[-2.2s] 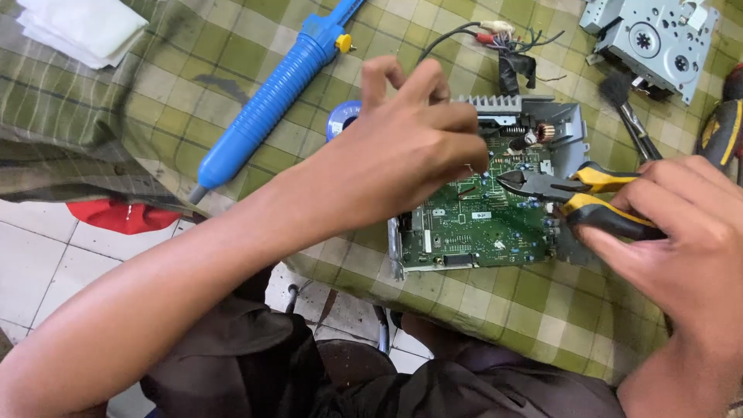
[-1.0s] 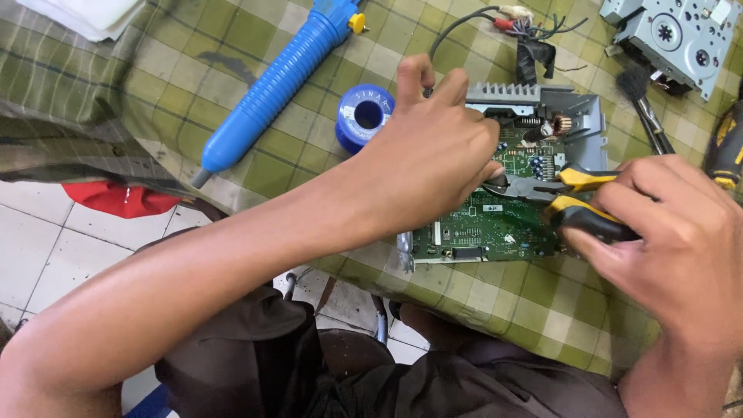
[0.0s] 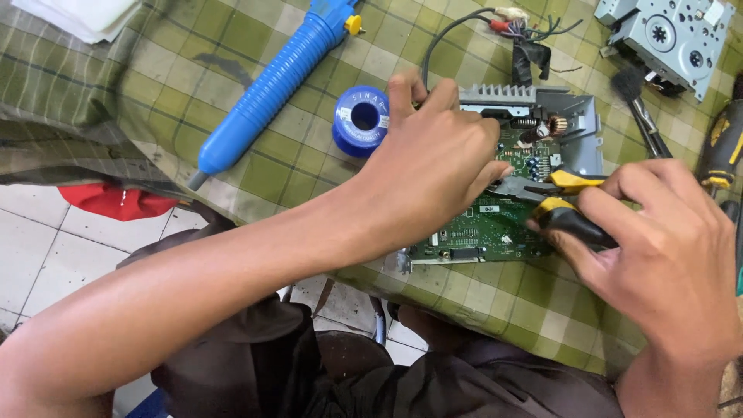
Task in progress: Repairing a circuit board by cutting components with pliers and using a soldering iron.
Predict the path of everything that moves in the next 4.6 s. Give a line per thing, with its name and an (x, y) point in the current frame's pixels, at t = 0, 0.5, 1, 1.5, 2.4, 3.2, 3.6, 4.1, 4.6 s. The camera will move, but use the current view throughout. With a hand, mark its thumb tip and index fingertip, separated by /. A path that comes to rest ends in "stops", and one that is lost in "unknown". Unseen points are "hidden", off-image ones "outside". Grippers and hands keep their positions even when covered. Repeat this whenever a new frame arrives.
left hand: (502, 174)/(457, 174) (476, 177)/(493, 179) (478, 169)/(451, 155) (480, 166)/(445, 173) (462, 183)/(454, 175) (469, 187)/(449, 194) (471, 189)/(453, 193) stops
right hand: (547, 220)/(596, 220) (553, 209)/(603, 226) (559, 202)/(608, 229) (560, 201)/(601, 223) (538, 207)/(599, 221) (546, 210)/(598, 225) (542, 206)/(600, 228) stops

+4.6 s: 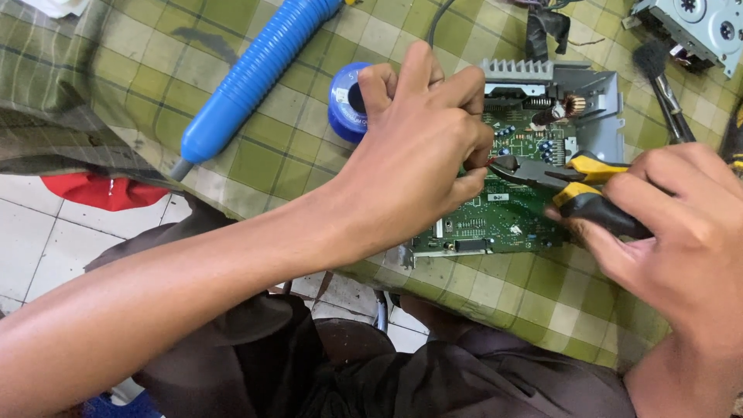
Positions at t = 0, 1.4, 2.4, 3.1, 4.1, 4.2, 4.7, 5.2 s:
left hand: (483, 176)/(463, 178) (480, 178)/(462, 181) (485, 176)/(472, 163) (484, 167)/(467, 169) (479, 168)/(472, 167) (481, 170)/(480, 163) (482, 170)/(486, 164) (485, 166)/(472, 167)
right hand: (552, 196)/(617, 218) (590, 192)/(612, 148) (579, 177)/(624, 212) (592, 163)/(644, 207) (585, 176)/(642, 198) (578, 196)/(640, 194) (590, 189)/(624, 215) (621, 166)/(645, 216)

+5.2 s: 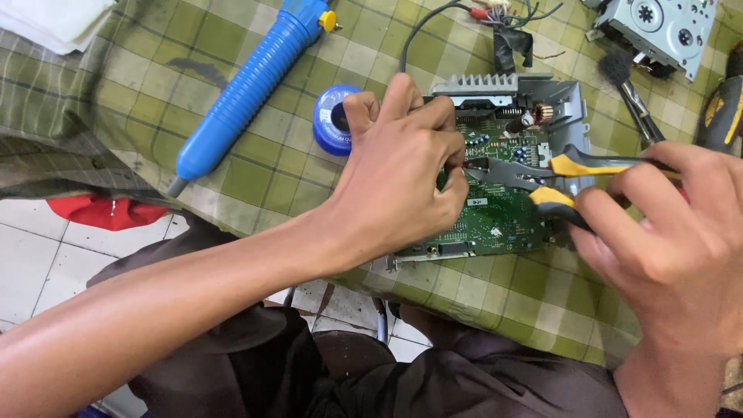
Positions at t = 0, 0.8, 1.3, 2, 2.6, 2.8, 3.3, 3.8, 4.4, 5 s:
left hand: (455, 173)/(444, 175) (465, 169)/(457, 167) (462, 174)/(453, 168) (463, 171)/(455, 167) (467, 172)/(452, 169) (469, 170)/(454, 169) (469, 173)/(461, 162) stops
right hand: (579, 168)/(605, 214) (541, 196)/(608, 227) (585, 171)/(603, 202) (536, 197)/(624, 234) (558, 175)/(609, 204) (587, 171)/(602, 200) (561, 191)/(594, 202) (545, 206)/(626, 237) (550, 178)/(613, 221) (581, 171)/(594, 186)

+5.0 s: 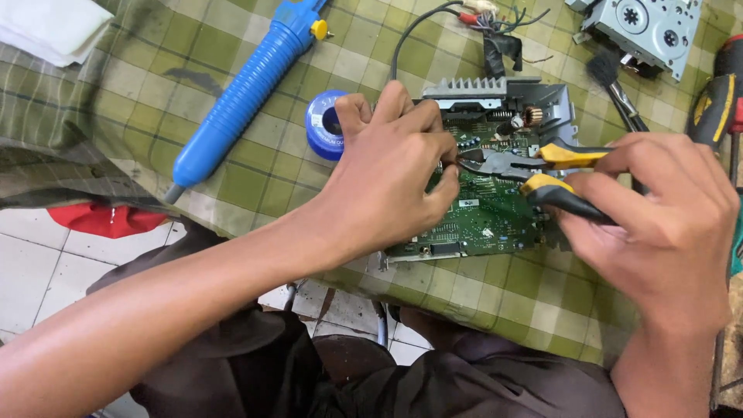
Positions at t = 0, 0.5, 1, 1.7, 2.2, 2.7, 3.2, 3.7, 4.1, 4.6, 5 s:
yellow and black cutting pliers: (539, 171) (651, 132) (587, 176) (538, 197) (536, 188) (531, 185) stops
left hand: (455, 177)/(445, 168) (474, 173)/(461, 163) (454, 160)/(408, 188) (448, 154)/(405, 182) (454, 157)/(413, 190) (456, 163)/(425, 185) (456, 163)/(425, 185) (456, 158)/(430, 177) (456, 159)/(436, 166) (452, 156)/(410, 163) (440, 152)/(403, 180)
right hand: (564, 172)/(576, 186) (616, 147)/(658, 174) (564, 204)/(617, 211) (539, 212)/(576, 226) (542, 198)/(583, 225) (535, 195)/(578, 221) (533, 192)/(574, 218) (528, 191)/(580, 229) (525, 194)/(591, 239) (526, 192)/(585, 237) (530, 192)/(585, 234)

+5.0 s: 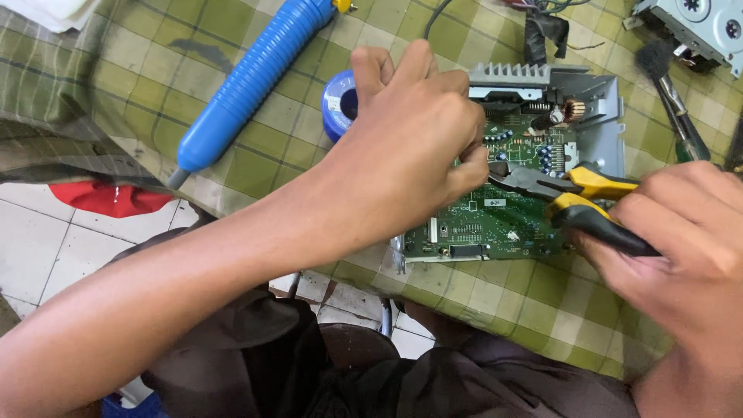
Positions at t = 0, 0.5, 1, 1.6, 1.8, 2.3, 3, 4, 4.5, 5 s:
yellow and black cutting pliers: (569, 193) (570, 190) (569, 188) (566, 189) (565, 189) (566, 190) (568, 194) (566, 193) (567, 197) (563, 212)
left hand: (472, 146)/(429, 175) (472, 150)/(432, 182) (469, 149)/(425, 174) (472, 150)/(427, 175) (473, 151)/(429, 176) (479, 151)/(430, 175) (474, 150)/(432, 177) (475, 150)/(430, 172) (450, 157)/(422, 180) (451, 186)/(416, 212)
right hand: (569, 195)/(630, 246) (571, 202)/(623, 233) (569, 200)/(620, 232) (557, 205)/(619, 234) (547, 211)/(614, 236) (548, 211)/(615, 238) (553, 223)/(617, 240) (553, 221)/(612, 240) (555, 235)/(614, 244) (563, 250)/(621, 257)

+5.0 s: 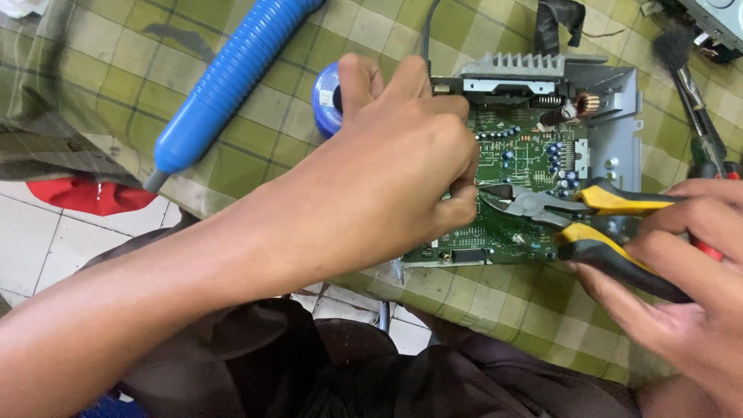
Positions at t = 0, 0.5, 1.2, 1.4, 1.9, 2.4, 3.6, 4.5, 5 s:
yellow and black cutting pliers: (576, 216) (580, 224) (577, 222) (580, 222) (581, 222) (581, 222) (588, 217) (599, 221) (606, 229)
short thin red wire: (481, 188) (483, 193) (485, 192) hidden hidden hidden (501, 175) (507, 184) (511, 189)
left hand: (457, 189)/(418, 218) (464, 188)/(425, 227) (466, 185)/(421, 216) (476, 185)/(424, 218) (470, 180)/(418, 204) (471, 183)/(422, 212) (491, 182)/(460, 198) (469, 180)/(465, 206) (472, 185)/(465, 204)
right hand: (575, 257)/(638, 266) (576, 266)/(635, 273) (572, 257)/(633, 273) (573, 254)/(643, 276) (579, 260)/(641, 272) (576, 258)/(648, 272) (585, 265)/(645, 274) (600, 264)/(643, 271) (614, 265)/(651, 282)

